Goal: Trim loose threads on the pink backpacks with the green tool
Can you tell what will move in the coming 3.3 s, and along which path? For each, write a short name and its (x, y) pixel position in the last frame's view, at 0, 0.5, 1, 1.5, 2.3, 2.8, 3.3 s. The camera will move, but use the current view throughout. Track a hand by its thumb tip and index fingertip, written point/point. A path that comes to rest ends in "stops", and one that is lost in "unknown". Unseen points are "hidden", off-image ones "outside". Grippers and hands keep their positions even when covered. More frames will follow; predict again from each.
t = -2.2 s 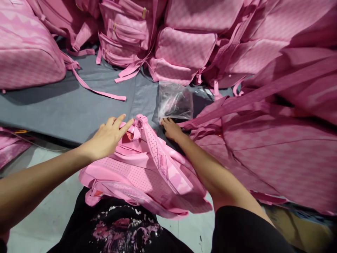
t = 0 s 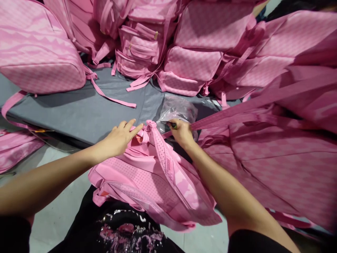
green thread-trimming tool: (173, 125) (160, 144) (137, 154) (129, 155) (168, 132) (198, 114) (157, 113)
pink shark-pattern backpack: (153, 179) (151, 181) (152, 180) (150, 180) (148, 177) (154, 178) (146, 176)
clear plastic bag of small parts: (178, 112) (178, 112) (178, 112) (178, 112) (178, 112) (178, 112) (148, 108)
left hand: (123, 141)/(142, 125) (125, 146)/(142, 123) (118, 160)/(110, 135) (116, 158)/(110, 137) (115, 155)/(106, 134) (118, 160)/(110, 141) (118, 160)/(113, 144)
right hand: (170, 125)/(167, 124) (153, 140)/(148, 139) (139, 155)/(134, 154) (131, 157)/(132, 157) (122, 156)/(128, 154) (187, 96)/(181, 97) (151, 114)/(158, 105)

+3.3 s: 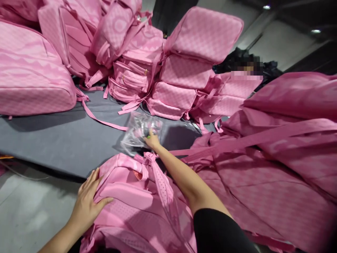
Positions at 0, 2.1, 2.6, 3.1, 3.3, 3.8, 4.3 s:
green thread-trimming tool: (149, 136) (134, 106) (140, 75) (138, 73) (135, 77) (142, 86) (146, 89)
pink shark-pattern backpack: (140, 207) (158, 145) stops
clear plastic bag of small parts: (140, 132) (79, 108) stops
pink backpack with gold zipper pulls: (131, 79) (131, 79) (129, 72) (126, 67) (124, 63) (131, 68) (136, 68)
right hand: (144, 137)/(149, 129) (133, 107)/(128, 104) (139, 76)/(141, 70) (136, 75)/(136, 74) (135, 79)/(135, 77) (139, 85)/(138, 81) (143, 89)/(141, 86)

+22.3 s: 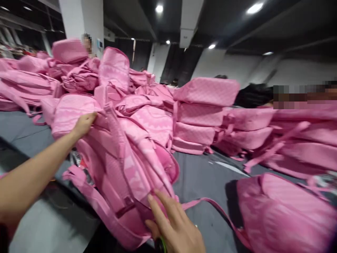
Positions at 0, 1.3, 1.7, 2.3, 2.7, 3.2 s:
green thread-trimming tool: (161, 245) outside outside outside outside outside
pink backpack with padded mesh back: (126, 172) outside (155, 247) (152, 240) (146, 224) (146, 224)
left hand: (101, 113)/(99, 118) (188, 186)/(172, 172) (187, 237)/(184, 218) (181, 223)/(172, 204) (185, 233)/(186, 237) (186, 233)/(185, 235)
right hand: (150, 214)/(146, 194) outside/(182, 252) outside outside (220, 250)/(217, 251) (205, 242)/(207, 243)

